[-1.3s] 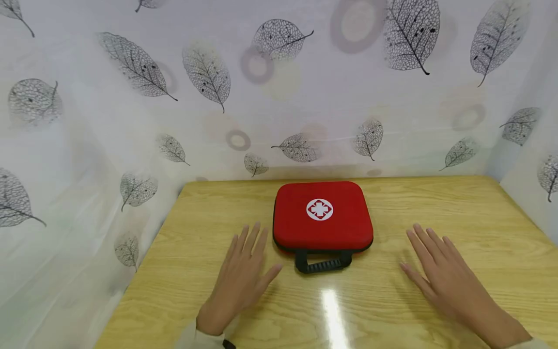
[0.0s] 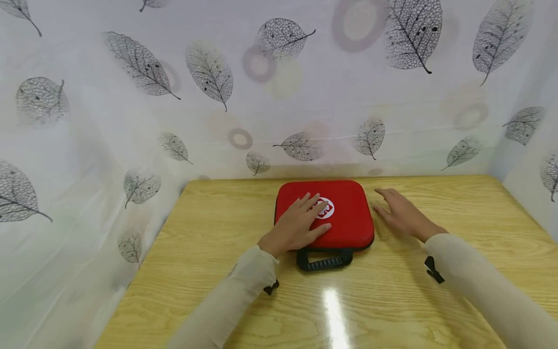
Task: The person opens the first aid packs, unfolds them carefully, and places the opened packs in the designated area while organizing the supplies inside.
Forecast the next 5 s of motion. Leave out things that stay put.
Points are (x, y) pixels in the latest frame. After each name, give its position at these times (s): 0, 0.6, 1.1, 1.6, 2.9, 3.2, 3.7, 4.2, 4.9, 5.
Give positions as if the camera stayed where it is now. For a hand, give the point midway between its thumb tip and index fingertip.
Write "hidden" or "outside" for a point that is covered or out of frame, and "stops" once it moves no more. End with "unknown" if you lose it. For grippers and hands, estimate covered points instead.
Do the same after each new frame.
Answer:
left hand: (328, 215) (328, 221) (324, 227) stops
right hand: (374, 199) (366, 194) (358, 195) (355, 198) (362, 201) (362, 202) (365, 206) stops

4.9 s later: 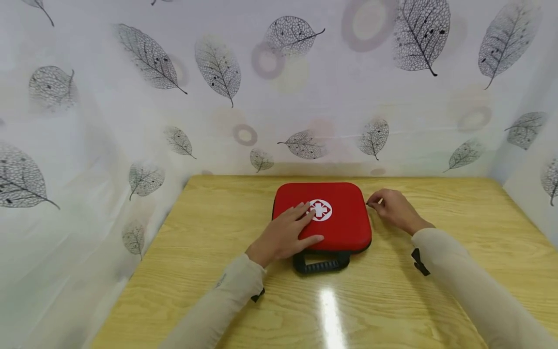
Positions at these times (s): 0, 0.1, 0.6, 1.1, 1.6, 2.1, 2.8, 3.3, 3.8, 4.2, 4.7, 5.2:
red first aid kit case: (322, 218) (322, 216) (323, 216) (323, 216) (322, 216) (323, 216) (323, 216) (322, 216) (322, 215) (317, 216) (310, 218) (308, 222)
right hand: (370, 206) (370, 205) (372, 209) (374, 219) (377, 230) (379, 242) (375, 252) (368, 258) (370, 253) (371, 241) (370, 226) (364, 214)

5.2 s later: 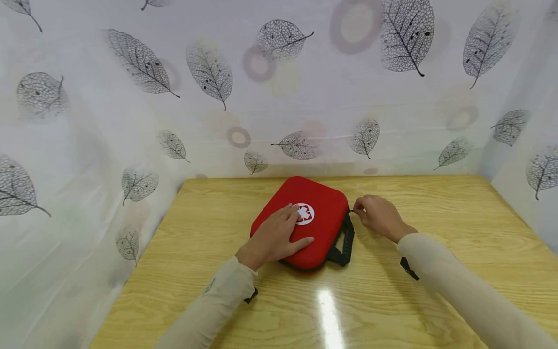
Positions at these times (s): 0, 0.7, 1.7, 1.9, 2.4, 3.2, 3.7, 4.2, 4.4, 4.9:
right hand: (358, 213) (348, 202) (349, 204) (350, 204) (352, 213) (359, 232) (362, 243) (360, 256) (359, 260) (350, 269)

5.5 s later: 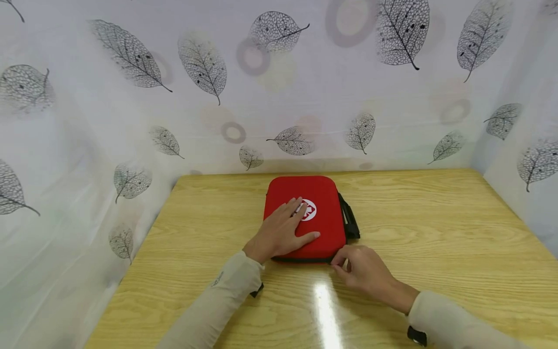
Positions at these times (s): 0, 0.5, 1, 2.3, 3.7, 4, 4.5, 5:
right hand: (336, 268) (347, 261) (355, 243) (352, 204) (358, 225) (359, 232) (361, 242) (360, 249)

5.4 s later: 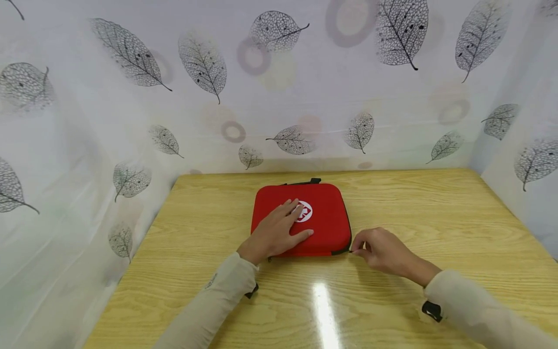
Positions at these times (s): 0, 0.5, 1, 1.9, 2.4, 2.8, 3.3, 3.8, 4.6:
right hand: (355, 253) (354, 252) (357, 238) (352, 209) (346, 199) (342, 194) (341, 194) (345, 199) (348, 196)

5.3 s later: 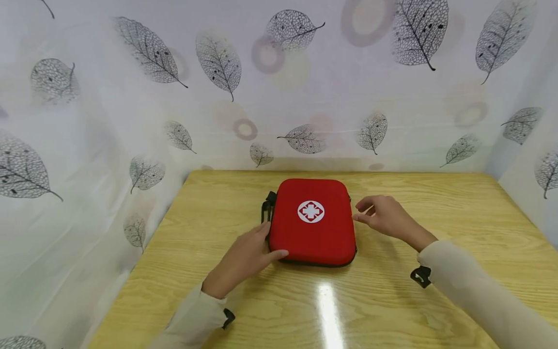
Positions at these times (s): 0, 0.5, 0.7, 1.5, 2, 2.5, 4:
red first aid kit case: (312, 221) (312, 221) (312, 220) (316, 215) (321, 213) (330, 210) (340, 216)
left hand: (280, 238) (281, 251) (281, 255) (287, 233) (298, 224) (315, 220) (280, 217)
right hand: (355, 215) (344, 225) (344, 226) (350, 225) (356, 226) (355, 211) (378, 203)

